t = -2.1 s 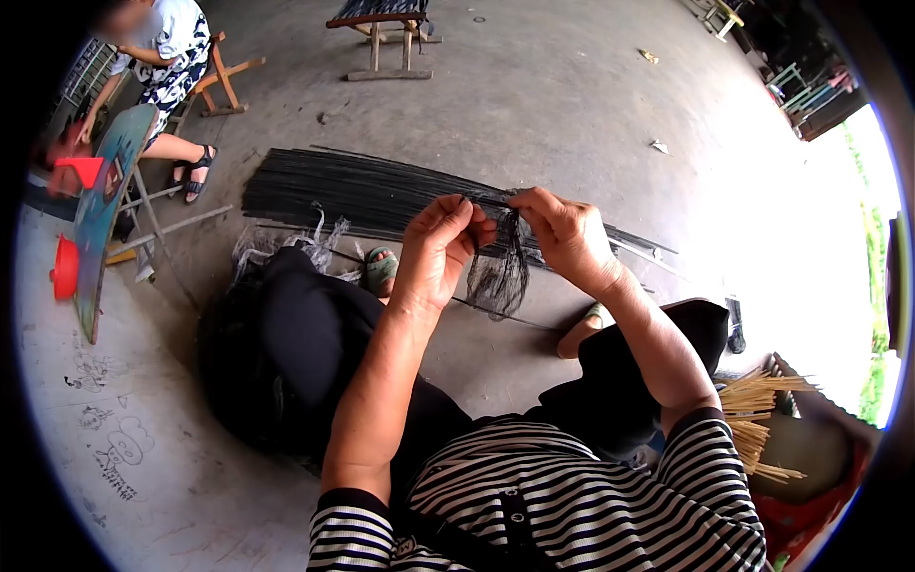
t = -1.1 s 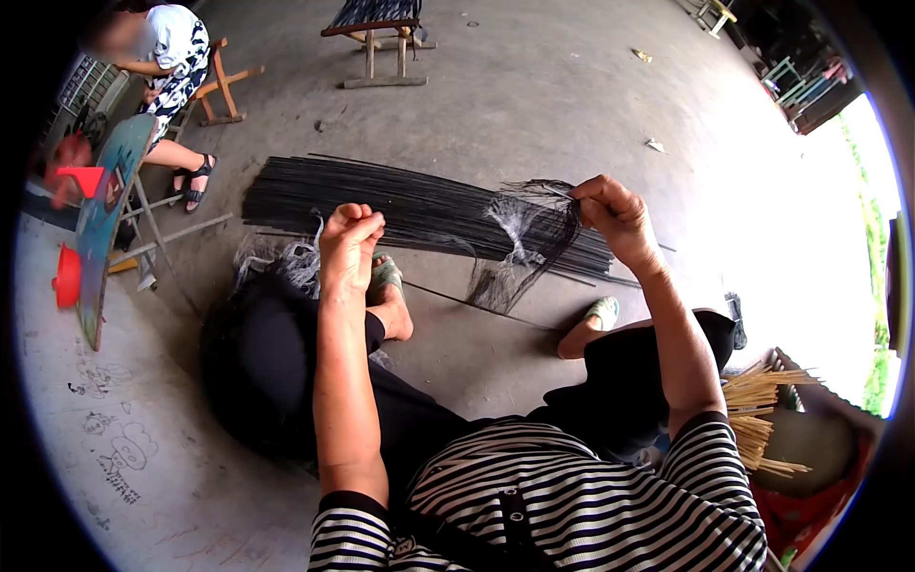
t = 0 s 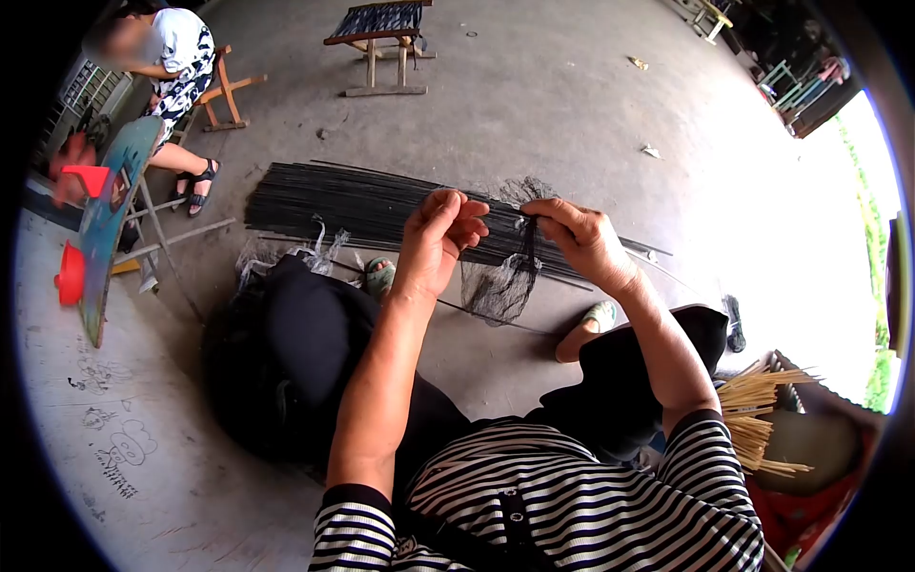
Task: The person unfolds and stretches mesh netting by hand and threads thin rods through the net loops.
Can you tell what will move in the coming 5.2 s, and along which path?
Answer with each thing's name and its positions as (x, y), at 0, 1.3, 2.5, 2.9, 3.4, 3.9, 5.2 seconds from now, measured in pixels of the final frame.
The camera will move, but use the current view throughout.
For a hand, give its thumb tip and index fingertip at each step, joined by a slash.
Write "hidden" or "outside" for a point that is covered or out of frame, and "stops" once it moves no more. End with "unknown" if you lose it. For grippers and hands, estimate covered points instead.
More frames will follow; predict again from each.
left hand: (453, 195)/(462, 199) (461, 209)/(465, 212) (445, 206)/(452, 203) (447, 205)/(454, 206) (448, 208)/(447, 204) (394, 200)/(390, 199) (452, 213)/(459, 209)
right hand: (543, 223)/(531, 207) (533, 224)/(515, 203) (533, 217)/(510, 201) (528, 213)/(508, 191) (531, 212)/(519, 201) (548, 226)/(533, 223) (541, 225)/(517, 202)

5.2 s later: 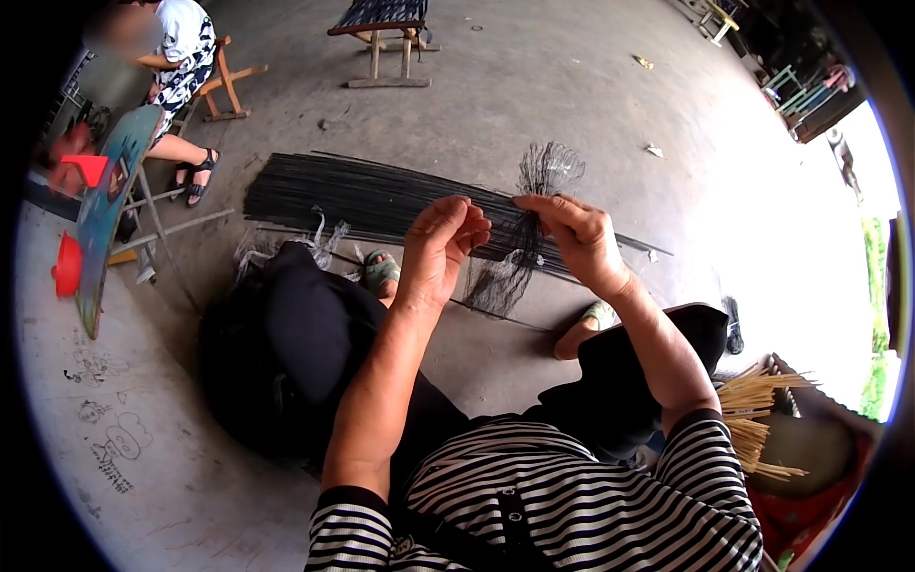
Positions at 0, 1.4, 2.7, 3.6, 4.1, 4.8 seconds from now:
black mesh netting: (522, 240) (501, 210) (570, 217) (524, 260) (499, 278) (501, 283)
left hand: (458, 206)/(465, 203) (506, 212)/(509, 227) (569, 204)/(543, 198) (515, 297)/(517, 301) (510, 309)/(510, 316) (496, 297)/(498, 300)
right hand: (548, 221)/(524, 197) (537, 196)/(538, 190) (581, 228)/(583, 219) (575, 221)/(574, 213) (518, 292)/(510, 281) (506, 295)/(507, 298)

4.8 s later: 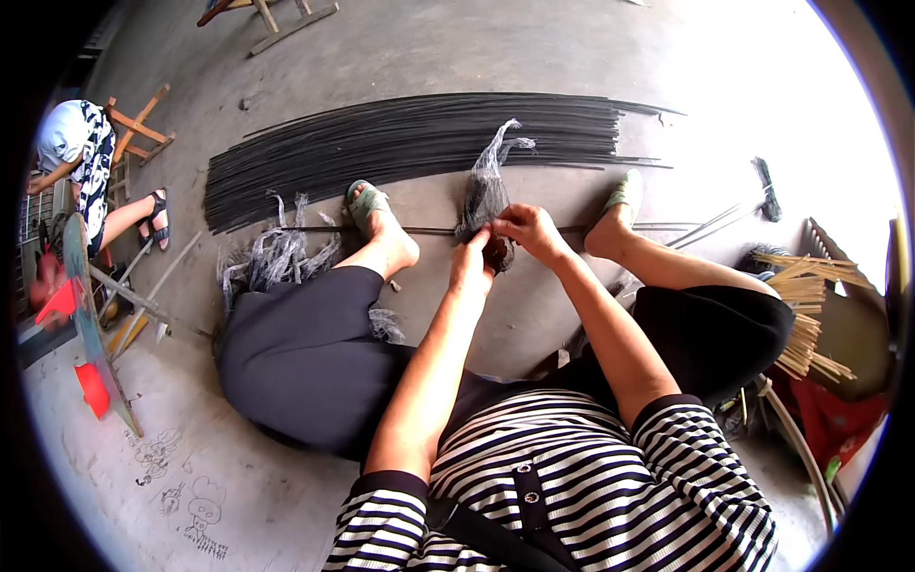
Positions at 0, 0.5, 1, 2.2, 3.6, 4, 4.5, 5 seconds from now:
black mesh netting: (486, 207) (487, 205) (489, 221) (482, 227) (479, 216) stops
thin black rod: hidden hidden hidden (532, 123) (601, 223) (606, 203) (610, 212) (605, 206)
left hand: (484, 225)/(489, 227) (477, 226)/(486, 234) (533, 283)/(526, 294) (477, 239)/(502, 238) (452, 228)/(481, 226) (457, 229)/(481, 229) (486, 234)/(499, 228) (471, 230)/(478, 229)
right hand: (495, 222)/(498, 222) (498, 213)/(503, 215) (521, 133)/(515, 121) (573, 164)/(569, 139) (546, 253)/(536, 244) (533, 229)/(529, 219) (503, 241)/(509, 230) (519, 234)/(521, 224)

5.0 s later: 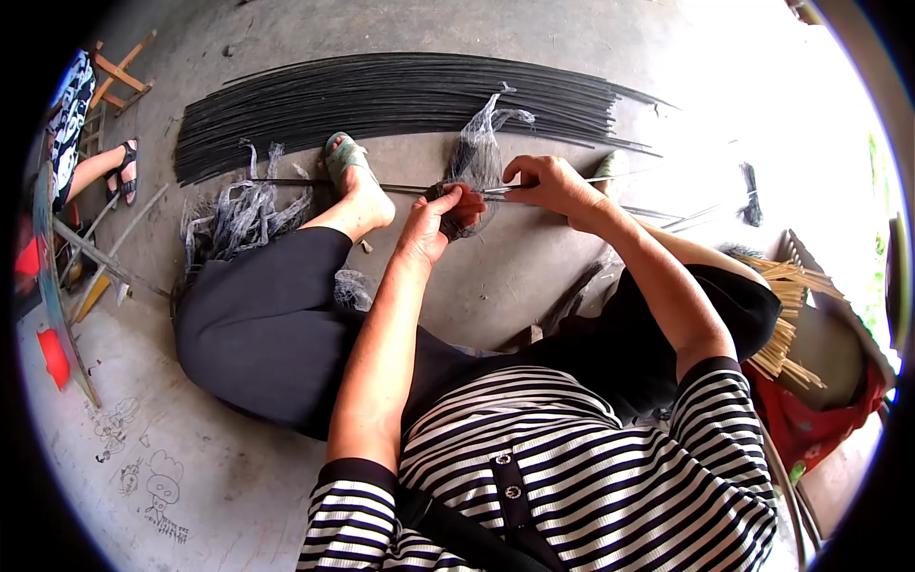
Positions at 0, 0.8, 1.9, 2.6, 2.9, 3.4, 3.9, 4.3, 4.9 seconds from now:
thin black rod: (603, 179) (610, 190) (605, 180) (598, 175) (594, 174) stops
left hand: (459, 188)/(466, 187) (470, 197)/(477, 197) (452, 176)/(481, 177) (458, 176)/(487, 180) (455, 177)/(483, 182) stops
right hand: (511, 196)/(513, 187) (504, 196)/(508, 190) (521, 192)/(513, 186) (514, 188)/(503, 182) (505, 191)/(489, 184) (497, 194)/(484, 186) stops

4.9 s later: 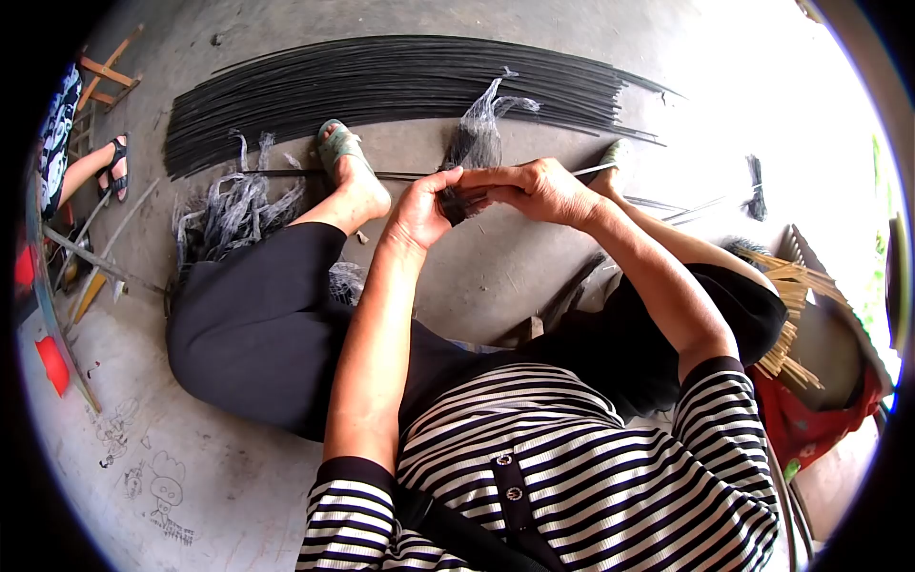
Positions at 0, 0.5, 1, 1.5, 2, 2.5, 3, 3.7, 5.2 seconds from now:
thin black rod: (596, 169) (598, 169) (601, 168) (606, 167) (611, 167) (609, 166) (607, 167) (597, 167) (613, 153)
right hand: (494, 192)/(478, 181) (499, 189)/(481, 173) (499, 186)/(477, 174) (515, 179)/(504, 171) (525, 169)/(520, 164) (519, 178)/(511, 172) (517, 175)/(509, 170) (492, 190)/(475, 177) (515, 162)/(510, 156)

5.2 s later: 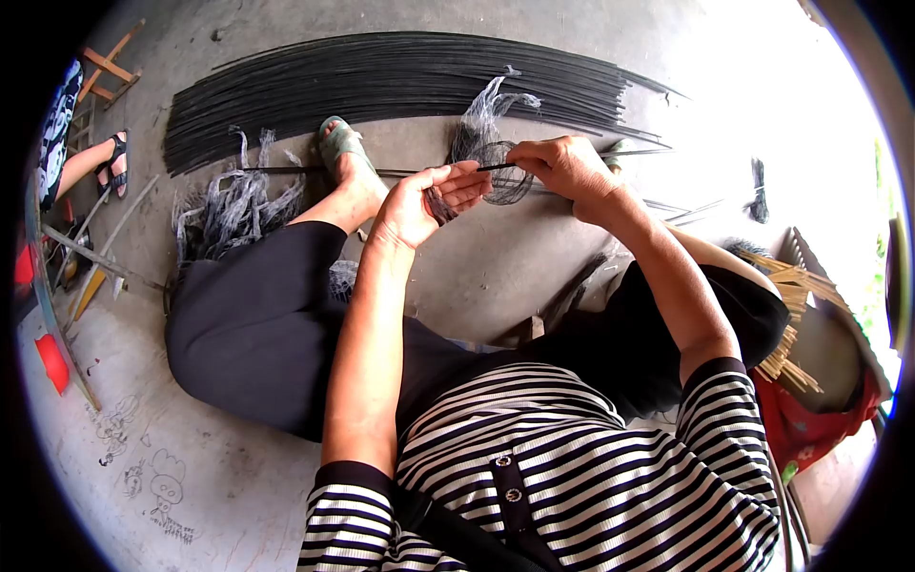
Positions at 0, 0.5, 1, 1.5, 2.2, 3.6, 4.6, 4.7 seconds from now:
thin black rod: (618, 154) (615, 153) (610, 154) (602, 159) (598, 178) (613, 159) (599, 170) (598, 172)
right hand: (518, 161)/(513, 156) (517, 164)/(507, 158) (510, 170)/(503, 164) (505, 180)/(495, 171) (492, 200)/(472, 189) (511, 172)/(497, 161) (488, 181)/(482, 173) (484, 186)/(469, 175)

